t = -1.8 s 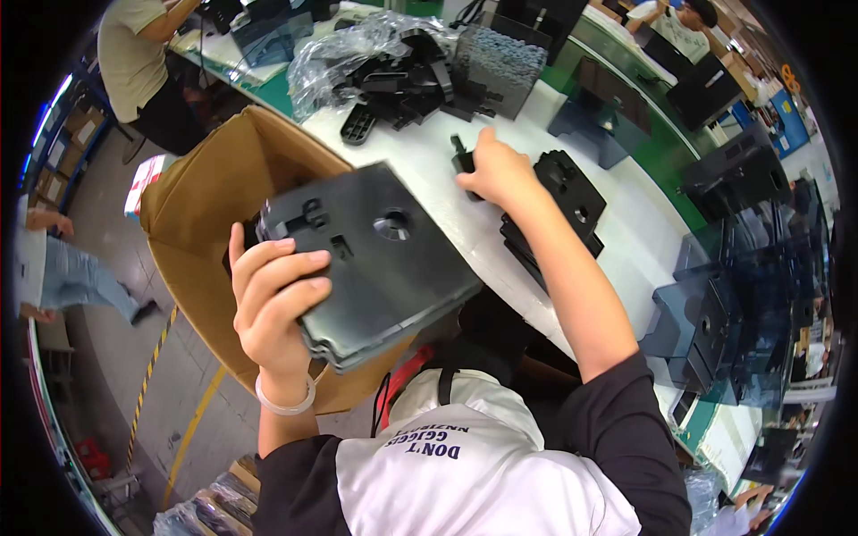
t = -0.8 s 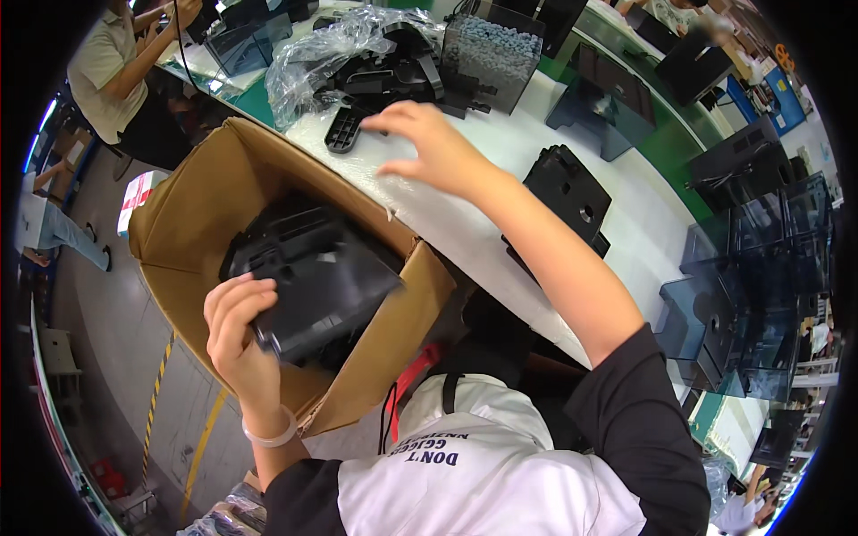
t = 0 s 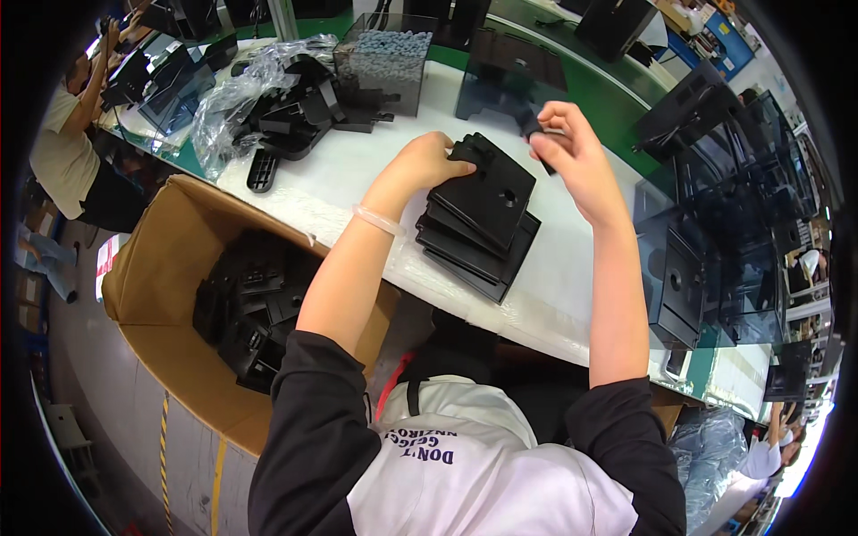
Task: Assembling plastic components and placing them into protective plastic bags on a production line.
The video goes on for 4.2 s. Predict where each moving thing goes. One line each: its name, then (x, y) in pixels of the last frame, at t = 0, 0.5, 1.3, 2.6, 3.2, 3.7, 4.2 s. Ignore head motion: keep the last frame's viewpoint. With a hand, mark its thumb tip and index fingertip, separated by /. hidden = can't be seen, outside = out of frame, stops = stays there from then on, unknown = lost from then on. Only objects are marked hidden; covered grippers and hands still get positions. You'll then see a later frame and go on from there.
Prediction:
black plastic lid: (485, 190) (440, 173) (229, 301) (198, 332) hidden hidden hidden
black plastic lid: hidden hidden (482, 209) (482, 209) (482, 209) (482, 209) (486, 232)
small black plastic float: (547, 147) (511, 165) hidden hidden hidden hidden hidden
small black plastic float: hidden hidden hidden hidden hidden (397, 282) (544, 222)
left hand: (464, 163)/(445, 145) (409, 196)/(392, 157) (225, 338)/(217, 320) (211, 357)/(201, 323) (307, 296)/(310, 271) (361, 241)/(375, 260) (475, 216)/(462, 199)
right hand: (531, 142)/(534, 115) (499, 202)/(494, 136) (336, 156)/(338, 140) (334, 137)/(315, 113) (365, 174)/(357, 154) (408, 309)/(388, 256) (540, 246)/(547, 202)

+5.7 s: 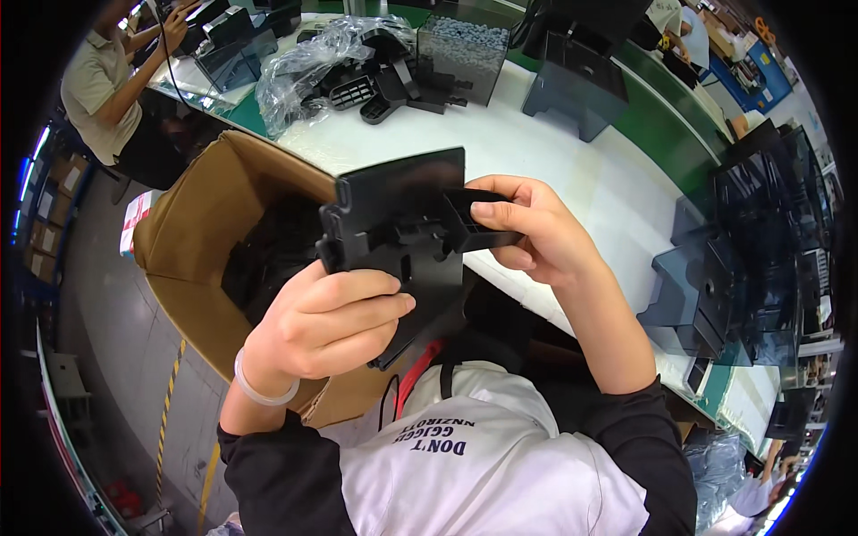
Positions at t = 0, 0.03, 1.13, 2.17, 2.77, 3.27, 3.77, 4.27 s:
tinted tank with black lid: (578, 84) (578, 84) (578, 84) (533, 51) (595, 61) stops
tinted tank with black lid: (690, 297) (690, 297) (690, 297) (690, 297) (690, 297) (690, 297) (690, 297) (643, 276)
left hand: (382, 324)/(375, 322) (382, 328)/(376, 326) (450, 154)/(439, 91) (510, 57)/(487, 17) (575, 27)/outside unknown
right hand: (478, 207)/(467, 196) (477, 212)/(464, 204) (535, 271)/(530, 264) (497, 328)/(493, 318) (597, 447)/(613, 419) unknown

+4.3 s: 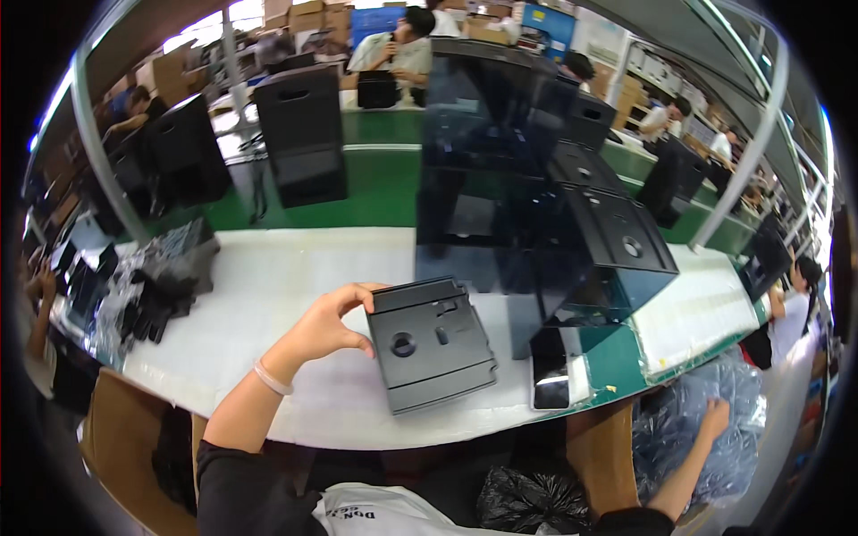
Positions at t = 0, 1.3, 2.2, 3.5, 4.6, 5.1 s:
tinted tank with black lid: (429, 343) (240, 254) stops
translucent blue tank: hidden (455, 415) (424, 331) (412, 281) (377, 270) (275, 226)
clear plastic bag: hidden (454, 428) (423, 325) (422, 210) (583, 452) outside
left hand: (365, 352)/(366, 309) (394, 410)/(422, 369) (358, 350)/(361, 324) (341, 0)/(347, 6) (331, 308)/(390, 250) (211, 159)/(240, 127)
right hand: (711, 403)/(717, 405) (503, 390)/(501, 372) (494, 292)/(501, 289) outside (635, 484)/(639, 461) outside

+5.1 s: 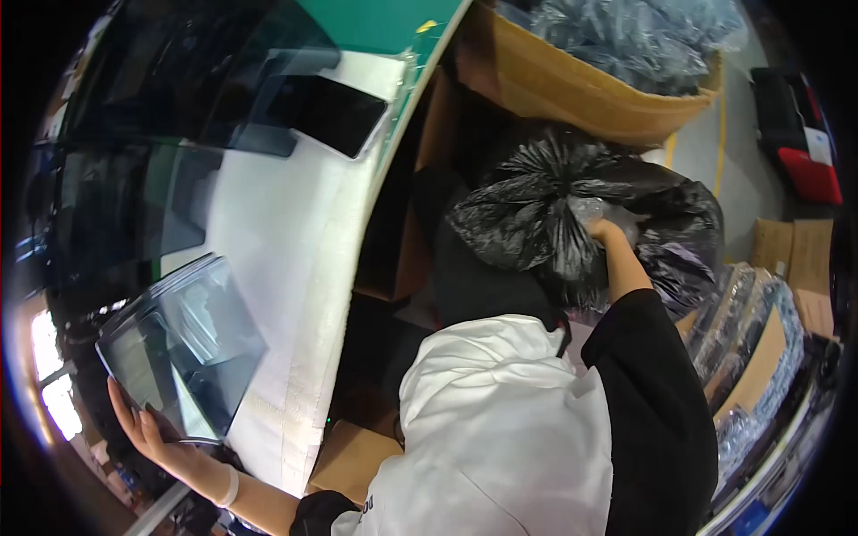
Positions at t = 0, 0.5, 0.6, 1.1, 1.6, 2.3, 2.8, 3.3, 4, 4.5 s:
translucent blue tank: (185, 351) (298, 289) (308, 285) (308, 285) (290, 221) (270, 312) stops
small gray rubber plug: hidden hidden hidden hidden hidden (333, 449) (296, 112) hidden hidden hidden
left hand: (144, 401)/(122, 369) (230, 319)/(227, 298) (201, 356)/(191, 340) (225, 406)/(222, 406) (205, 393)/(205, 391) (335, 449)/(339, 469) (370, 505)/(360, 508) (422, 483)/(410, 484) (423, 441)/(410, 440) (409, 398)/(401, 399)
right hand: (587, 232)/(591, 230) (565, 218)/(566, 214) (607, 221)/(605, 217) (459, 195)/(418, 123) (353, 236)/(331, 195) (350, 435)/(317, 450) (301, 102)/(290, 101) (371, 79)/(360, 73) (347, 18)/(352, 16) (291, 130)/(293, 130)

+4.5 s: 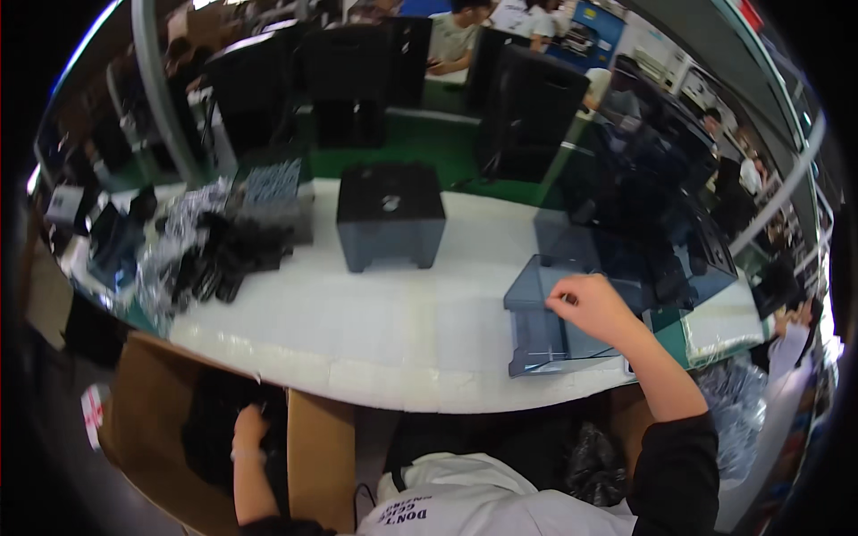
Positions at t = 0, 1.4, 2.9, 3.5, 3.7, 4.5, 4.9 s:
tinted tank with black lid: (390, 214) (390, 214) (324, 143) hidden hidden hidden hidden
translucent blue tank: (563, 319) (563, 319) (563, 319) (563, 319) (563, 319) (338, 206) (553, 267)
black plastic lid: hidden (597, 371) (597, 371) (597, 371) (597, 371) (331, 175) (547, 221)
left hand: (264, 426)/(258, 418) (484, 323)/(519, 301) (321, 144)/(287, 108) (326, 148)/(324, 129) (348, 194)/(359, 175) (220, 207)/(213, 183) (292, 178)/(271, 142)
right hand: (560, 304)/(559, 304) (518, 321)/(520, 323) (585, 396)/(586, 401) (564, 372)/(567, 371) (647, 402)/(651, 401) (707, 428)/(726, 423) (734, 443)/(732, 436)

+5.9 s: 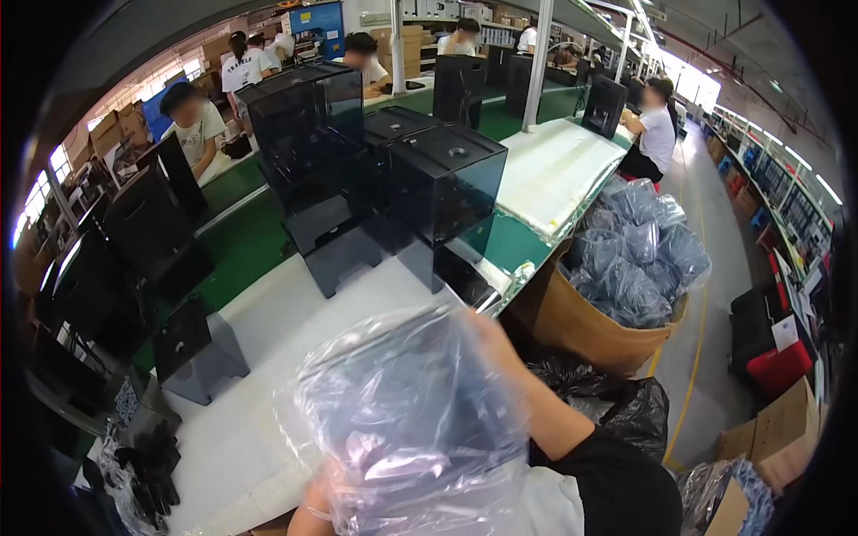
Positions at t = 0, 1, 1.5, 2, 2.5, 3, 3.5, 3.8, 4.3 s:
translucent blue tank: (409, 409) (346, 309) (328, 316) (328, 316) (273, 313) (240, 311) (318, 365) (391, 342) (391, 342)
clear plastic bag: (409, 422) (345, 256) (300, 232) (353, 290) (405, 325) (595, 419) hidden hidden hidden
left hand: (353, 457)/(351, 436) (225, 289)/(233, 286) (125, 185)/(128, 169) (380, 130)/(335, 12) (355, 309)/(362, 256) (225, 347)/(183, 301) (251, 346)/(272, 349) (124, 354)/(130, 345) (161, 391)/(154, 390)
right hand: (453, 333)/(440, 318) (434, 164)/(417, 159) (357, 8)/(338, 28) (360, 21)/(321, 24) (431, 277)/(410, 232) (605, 420)/(607, 417) (544, 434)/(545, 435) (607, 427)/(606, 429) (502, 350)/(505, 280)

